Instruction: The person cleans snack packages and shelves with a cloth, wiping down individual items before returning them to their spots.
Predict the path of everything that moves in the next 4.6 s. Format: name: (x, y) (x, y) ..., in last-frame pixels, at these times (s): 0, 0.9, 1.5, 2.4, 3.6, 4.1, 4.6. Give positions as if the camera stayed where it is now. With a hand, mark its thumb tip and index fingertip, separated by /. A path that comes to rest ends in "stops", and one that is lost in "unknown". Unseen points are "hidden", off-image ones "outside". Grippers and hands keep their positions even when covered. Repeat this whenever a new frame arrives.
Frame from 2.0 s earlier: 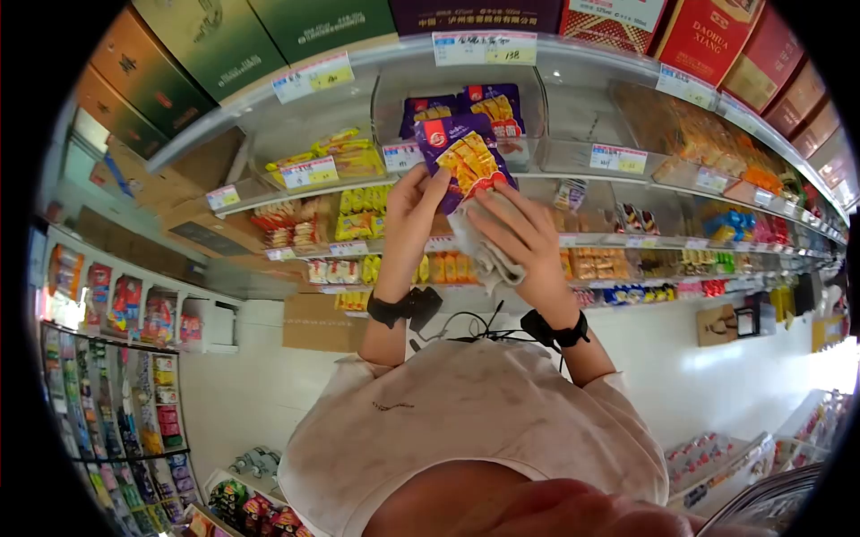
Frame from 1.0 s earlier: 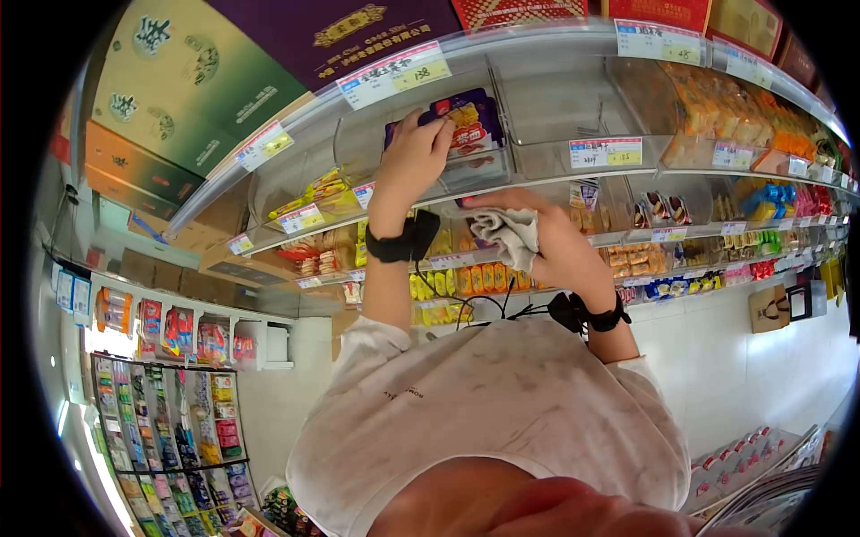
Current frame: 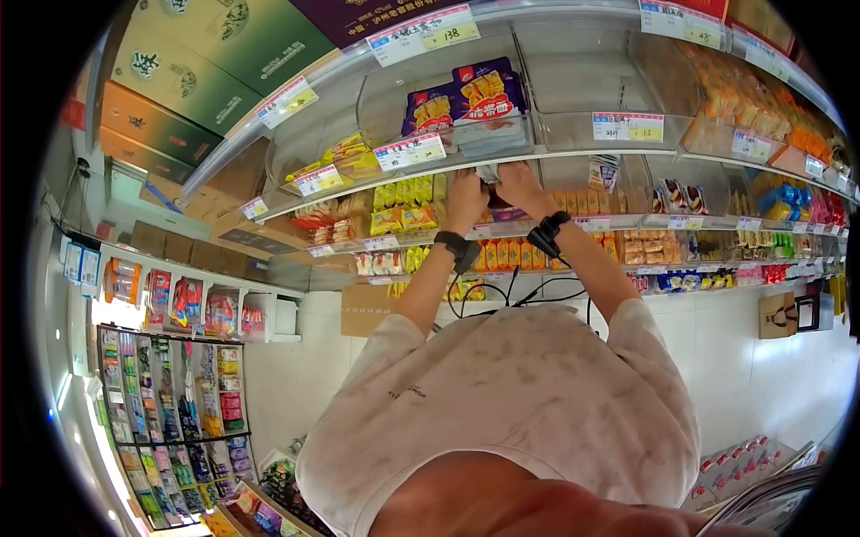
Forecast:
grey cleaning cloth: (489, 173) (551, 196) (506, 264) (690, 303) (525, 379) (465, 441) (556, 401)
purple snack packet: (499, 193) (489, 196) (469, 264) (649, 336) (440, 372) (416, 389) (501, 389)
left hand: (480, 184)/(479, 167) (495, 214)/(489, 207) (454, 241)/(454, 235) (647, 323)/(650, 320) (401, 399)/(407, 375) (395, 401)/(396, 380) (484, 389)/(487, 370)
right hand: (498, 181)/(500, 168) (531, 190)/(536, 181) (487, 275)/(491, 256) (683, 305)/(674, 307) (508, 352)/(495, 329) (454, 416)/(458, 394) (532, 406)/(532, 382)

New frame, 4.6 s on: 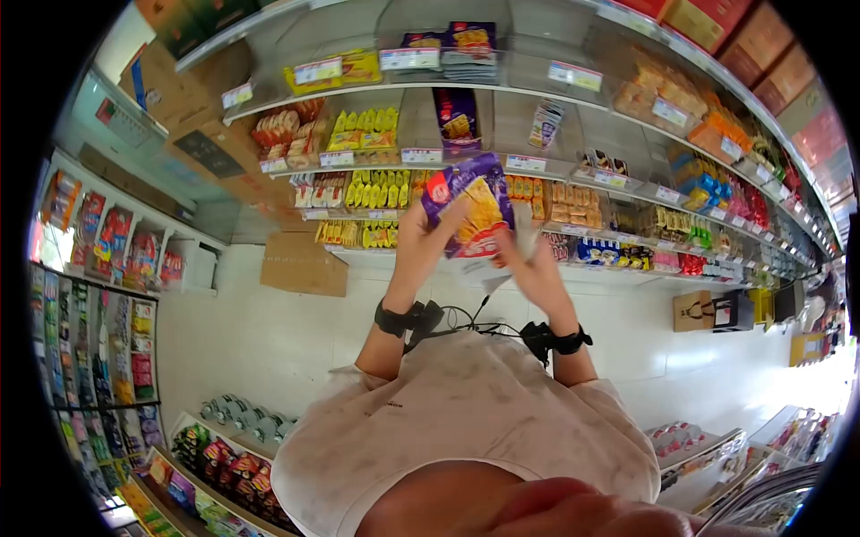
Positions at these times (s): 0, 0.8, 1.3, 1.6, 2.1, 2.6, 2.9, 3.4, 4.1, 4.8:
grey cleaning cloth: (517, 242) (607, 190) (504, 137) (445, 132) (456, 111) (490, 49) (504, 37) (454, 38) (472, 113) (514, 107)
purple snack packet: (473, 215) (562, 218) (484, 180) (443, 171) (449, 85) (468, 25) (473, 32) (471, 39) stops
left hand: (462, 205)/(462, 196) (564, 171)/(573, 192) (472, 153)/(469, 172) (432, 133)/(437, 147) (416, 60)/(432, 65) (456, 14)/(458, 8) (462, 42)/(467, 16) (427, 66)/(431, 69) (448, 109)/(447, 101) (468, 110)/(465, 108)
right hand: (498, 242)/(494, 228) (599, 186)/(592, 181) (497, 148)/(498, 122) (441, 154)/(434, 120) (470, 136)/(442, 101) (508, 67)/(491, 37) (513, 68)/(507, 23) (461, 43)/(462, 28) (474, 119)/(477, 114) (505, 102)/(500, 107)

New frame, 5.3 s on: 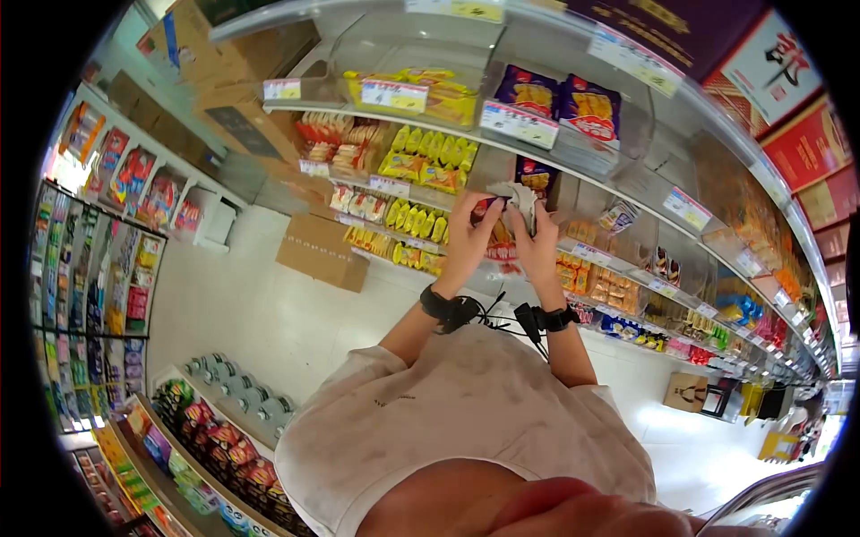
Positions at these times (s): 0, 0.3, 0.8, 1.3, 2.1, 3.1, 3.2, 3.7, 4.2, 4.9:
grey cleaning cloth: (516, 203) (493, 242) (515, 224) (640, 289) (643, 339) (454, 359) (448, 368) (494, 362) (641, 335) (606, 319)
purple snack packet: (500, 235) (473, 242) (500, 207) (588, 282) (591, 328) (429, 310) (424, 307) (475, 316) (581, 328) (560, 353)
left hand: (499, 206)/(496, 201) (459, 212)/(459, 210) (510, 223)/(509, 207) (622, 286)/(615, 278) (633, 335)/(629, 324) (376, 323)/(396, 312) (358, 318)/(381, 311) (455, 331)/(456, 327) (595, 366)/(596, 352) (598, 351)/(590, 342)
right hand: (513, 211)/(517, 198) (478, 252)/(481, 241) (512, 272)/(515, 241) (629, 309)/(628, 283) (639, 344)/(634, 332) (450, 371)/(458, 347) (448, 378)/(452, 358) (491, 369)/(494, 352) (632, 341)/(634, 324) (606, 325)/(609, 308)

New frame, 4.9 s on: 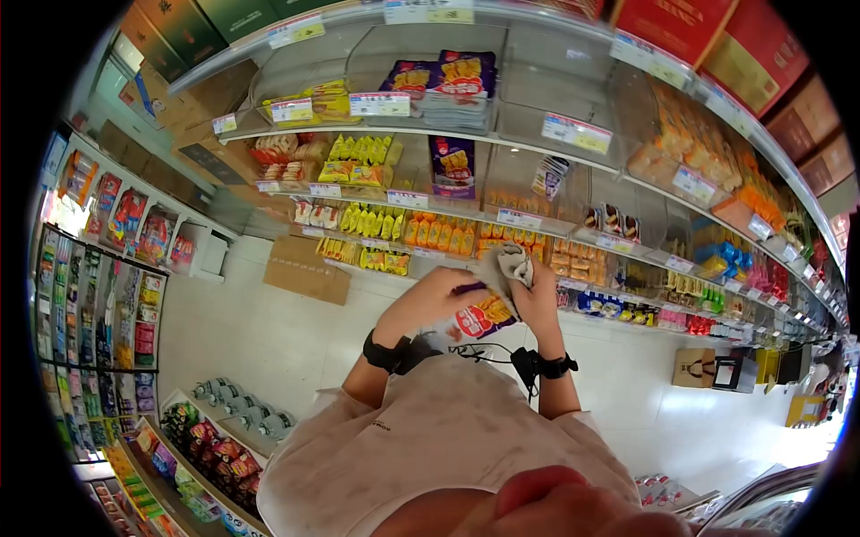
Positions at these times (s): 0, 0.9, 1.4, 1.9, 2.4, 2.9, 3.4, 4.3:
grey cleaning cloth: (507, 267) (449, 184) (443, 130) (426, 95) (459, 121) (473, 180) (448, 160) (446, 204)
purple snack packet: (477, 315) (452, 157) (422, 92) (458, 60) (467, 70) stops
purple snack packet: (454, 164) (454, 164) (454, 164) (454, 164) (454, 164) (454, 164) (446, 181) (425, 225)
left hand: (487, 296)/(481, 290) (368, 164)/(386, 154) (389, 108)/(392, 87) (436, 57)/(440, 41) (453, 72)/(451, 67) (430, 169)/(431, 168) (431, 160)/(443, 142) (410, 184)/(411, 180)
right hand: (508, 274)/(508, 256) (431, 169)/(454, 158) (449, 127)/(451, 83) (453, 112)/(443, 65) (464, 114)/(472, 85) (472, 183)/(471, 168) (455, 170)/(460, 147) (439, 195)/(446, 189)

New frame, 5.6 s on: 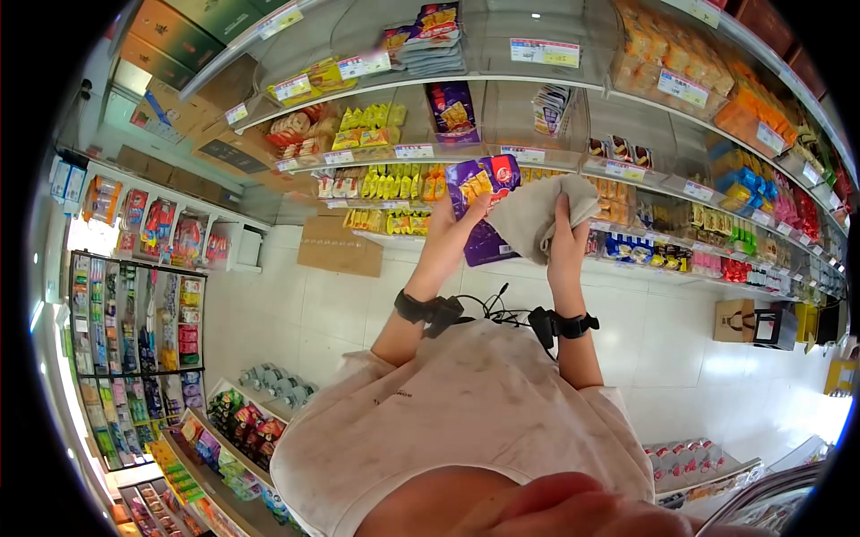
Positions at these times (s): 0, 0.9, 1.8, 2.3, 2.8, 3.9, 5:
grey cleaning cloth: (540, 215) (329, 265) (377, 255) (519, 199) (538, 190) (360, 120) (431, 83)
purple snack packet: (484, 201) (323, 226) (365, 216) (449, 186) (477, 179) (385, 60) (437, 20)
left hand: (488, 202)/(489, 190) (306, 240)/(299, 223) (333, 209)/(349, 220) (430, 167)/(438, 163) (467, 156)/(471, 154) (339, 52)/(362, 58) (396, 28)/(401, 20)
right hand: (556, 203)/(562, 191) (320, 251)/(324, 231) (384, 242)/(393, 223) (528, 185)/(539, 168) (499, 206)/(497, 190) (369, 117)/(358, 83) (439, 67)/(444, 55)

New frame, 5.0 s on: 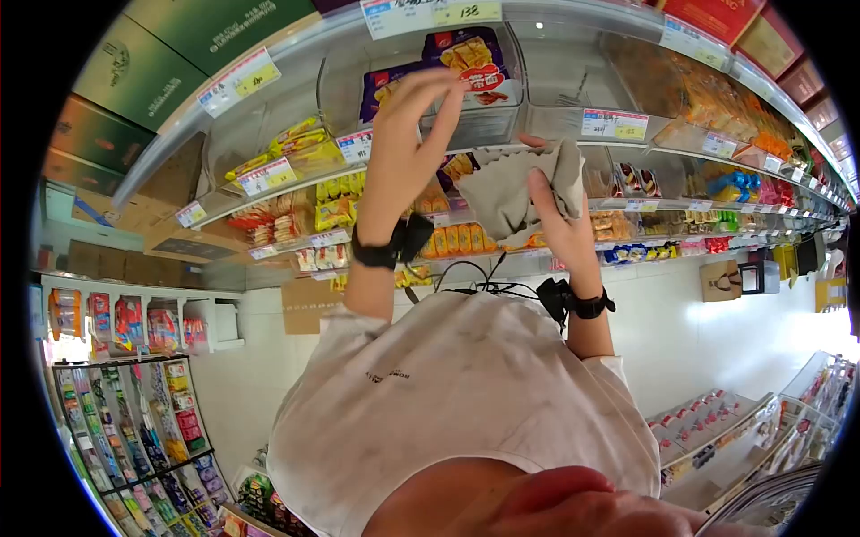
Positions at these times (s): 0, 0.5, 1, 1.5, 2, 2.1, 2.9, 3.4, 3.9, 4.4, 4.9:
grey cleaning cloth: (519, 191) (469, 233) (508, 259) (627, 311) (640, 324) (647, 316) (587, 291) (563, 312) (554, 300) (490, 289) (507, 213)
left hand: (462, 102)/(461, 85) (450, 233)/(445, 219) (497, 252)/(501, 221) (622, 290)/(613, 277) (622, 300)/(610, 286) (633, 309)/(621, 303) (507, 279)/(503, 263) (544, 273)/(570, 276) (531, 294)/(545, 283) (453, 265)/(459, 260) (469, 171)/(465, 167)
right hand: (532, 171)/(527, 146) (504, 218)/(500, 214) (522, 297)/(519, 275) (619, 342)/(657, 293) (661, 321)/(661, 307) (670, 308)/(664, 296) (622, 291)/(622, 280) (560, 339)/(565, 322) (558, 290)/(574, 263) (498, 281)/(497, 272) (510, 209)/(517, 191)

